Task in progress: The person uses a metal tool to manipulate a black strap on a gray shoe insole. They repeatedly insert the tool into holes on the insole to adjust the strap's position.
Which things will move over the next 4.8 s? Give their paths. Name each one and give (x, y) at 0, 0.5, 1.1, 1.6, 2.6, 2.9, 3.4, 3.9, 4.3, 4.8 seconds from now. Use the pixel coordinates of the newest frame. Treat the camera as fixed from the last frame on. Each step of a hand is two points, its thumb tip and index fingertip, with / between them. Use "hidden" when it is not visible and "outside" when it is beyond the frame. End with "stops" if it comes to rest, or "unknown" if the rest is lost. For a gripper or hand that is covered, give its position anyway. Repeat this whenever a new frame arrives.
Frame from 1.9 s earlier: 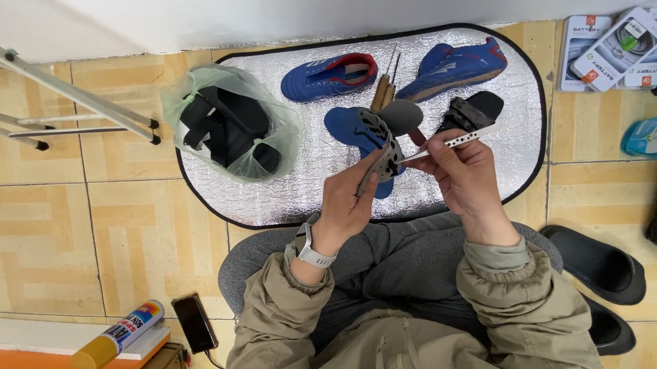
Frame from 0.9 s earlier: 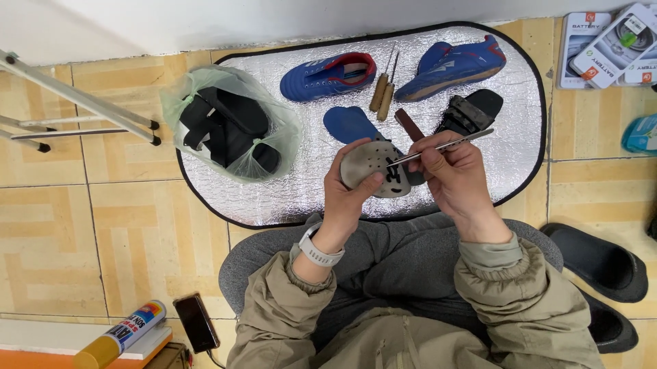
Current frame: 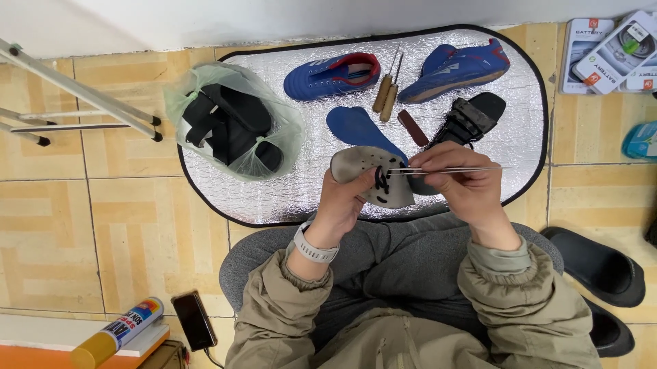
metal tweezers: (443, 170) (440, 177) (450, 176) (440, 185) (435, 183) (435, 194) (445, 178) (439, 189) (426, 222) (471, 164)
left hand: (371, 169)/(372, 159) (377, 169)/(378, 166) (383, 167)/(382, 163) (385, 169)/(381, 167) (382, 169)/(385, 164) (381, 169)/(384, 165) (379, 169)/(382, 160) (380, 170)/(382, 162) (387, 168)/(385, 167) (374, 165)/(374, 155)
right hand: (427, 177)/(427, 169) (408, 176)/(410, 174) (420, 183)/(422, 173) (406, 185)/(407, 185) (402, 181)/(403, 179) (402, 193)/(403, 192) (413, 181)/(417, 171) (407, 189)/(407, 186) (394, 222)/(391, 226) (445, 182)/(445, 175)

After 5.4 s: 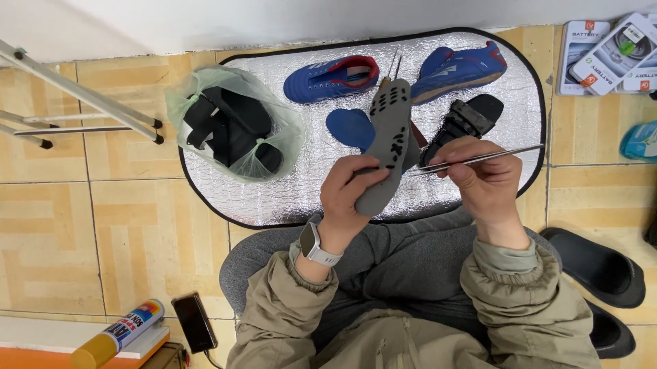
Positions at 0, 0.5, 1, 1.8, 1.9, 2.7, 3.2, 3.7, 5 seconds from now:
gray insole with black lace: (387, 147) (376, 192) (383, 195) (378, 208) (378, 209) (372, 208) (369, 208) stops
metal tweezers: (476, 159) (453, 180) (458, 161) (439, 191) (437, 194) (431, 213) (411, 229) stops
left hand: (386, 178)/(390, 169) (387, 194)/(393, 191) (383, 179)/(378, 185) (373, 190)/(359, 191) (372, 190)/(356, 189) (350, 178)/(347, 190) (337, 167)/(350, 186) (342, 169)/(355, 186) (338, 168)/(356, 189)
right hand: (452, 167)/(450, 161) (422, 183)/(424, 177) (437, 167)/(435, 161) (412, 199)/(416, 191) (411, 202)/(415, 194) (404, 208)/(406, 206) (397, 220)/(385, 225) (397, 216)/(384, 228) (408, 232)/(382, 223)

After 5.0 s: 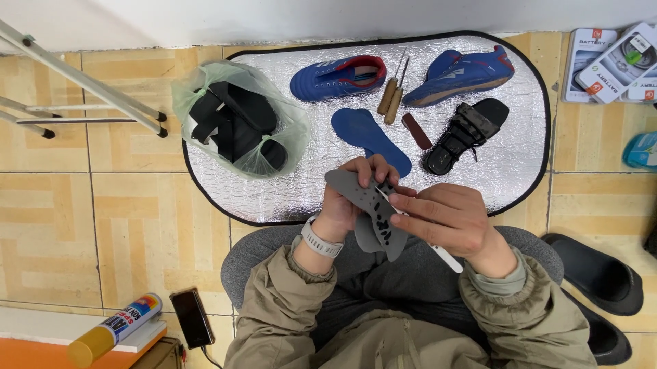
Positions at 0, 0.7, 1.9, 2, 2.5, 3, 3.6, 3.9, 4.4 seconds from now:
gray insole with black lace: (373, 210) (381, 155) (374, 154) (376, 155) stops
metal tweezers: (419, 230) (419, 207) (443, 183) (439, 182) (440, 168) (434, 181) stops
left hand: (346, 166)/(363, 187) (394, 198)/(385, 166) (370, 168)/(381, 163) (372, 169)/(382, 167) (380, 172)/(388, 171) (373, 172)/(383, 166) stops
right hand: (418, 232)/(390, 222) (417, 198)/(399, 189) (414, 183)/(420, 173) (411, 184)/(417, 171) (422, 168)/(424, 163) (404, 180)/(410, 169) (414, 180)/(419, 169) (406, 176)/(408, 167) (411, 179)/(415, 168)

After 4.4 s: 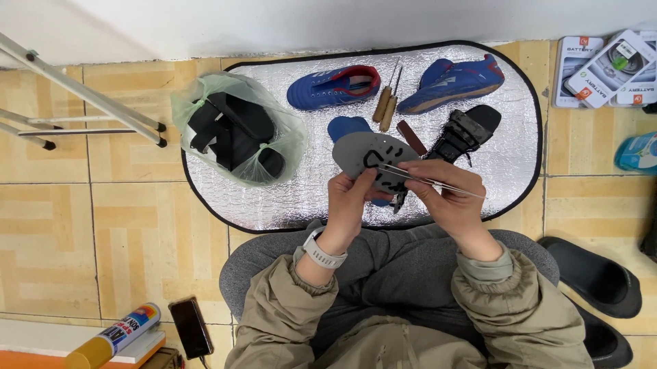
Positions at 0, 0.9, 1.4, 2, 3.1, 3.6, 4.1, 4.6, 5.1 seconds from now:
gray insole with black lace: (376, 161) (377, 161) (380, 160) (380, 159) (378, 158) (390, 186) (383, 188) stops
metal tweezers: (431, 181) (428, 182) (440, 180) (432, 185) (456, 172) (465, 176) (455, 202) (437, 210) (440, 192)
left hand: (371, 171)/(380, 170) (373, 172)/(380, 170) (373, 170)/(382, 168) (375, 170)/(382, 167) (372, 168)/(376, 161) (389, 183)/(394, 178) (383, 188)/(390, 188) stops
right hand: (407, 181)/(411, 170) (400, 182)/(403, 169) (415, 179)/(417, 172) (404, 184)/(406, 178) (431, 185)/(432, 176) (451, 192)/(449, 182) (417, 201)/(427, 196) (405, 199)/(403, 199) (407, 187)/(412, 179)

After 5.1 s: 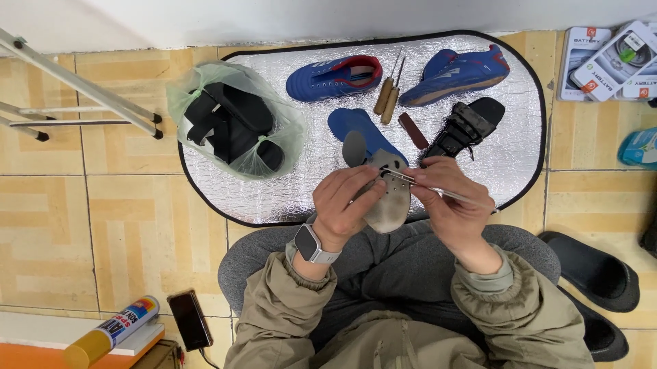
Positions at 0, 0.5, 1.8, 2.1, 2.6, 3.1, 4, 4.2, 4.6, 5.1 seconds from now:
metal tweezers: (441, 191) (445, 202) (454, 189) (456, 190) (443, 186) (448, 167) (447, 184) (448, 183) (461, 174) (455, 192)
left hand: (378, 188)/(387, 186) (378, 193)/(392, 186) (377, 191)/(391, 184) (376, 190)/(390, 183) (377, 187)/(389, 185) (384, 193)/(396, 186) (382, 194)/(395, 185) (383, 192)/(395, 184) (388, 192)/(397, 184) (392, 192)/(394, 182)
right hand: (408, 185)/(412, 177) (416, 188)/(414, 188) (416, 181)/(422, 178) (418, 184)/(425, 176) (411, 184)/(419, 174) (438, 163)/(435, 161) (415, 182)/(421, 175) (418, 181)/(423, 176) (435, 173)/(439, 167) (420, 190)/(427, 182)

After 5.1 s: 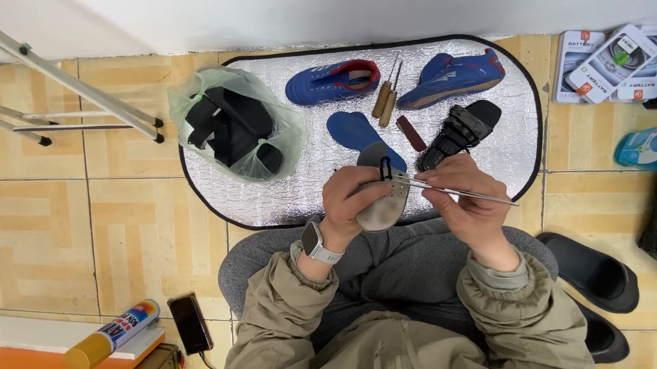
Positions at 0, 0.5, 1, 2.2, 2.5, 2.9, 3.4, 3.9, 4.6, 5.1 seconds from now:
gray insole with black lace: (383, 191) (384, 191) (384, 191) (395, 190) (384, 178) (370, 170) (370, 171) (376, 175) (369, 169) (370, 168)
metal tweezers: (454, 191) (445, 190) (461, 181) (514, 138) (542, 133) (451, 181) (431, 193) (437, 198) (434, 182) (434, 179)
left hand: (392, 191)/(394, 181) (391, 186)/(392, 183) (389, 188)/(395, 181) (399, 196)/(404, 188) (374, 176)/(376, 168) (367, 167)/(366, 161) (371, 158)/(369, 167) (381, 174)/(382, 169) (371, 168)/(375, 160) (373, 166)/(378, 158)
right hand: (419, 189)/(426, 181) (410, 187)/(415, 180) (431, 179)/(437, 173) (515, 129)/(512, 128) (540, 121)/(539, 119) (422, 182)/(430, 177) (405, 183)/(407, 184) (414, 183)/(414, 189) (405, 181)/(416, 170) (407, 175)/(417, 167)

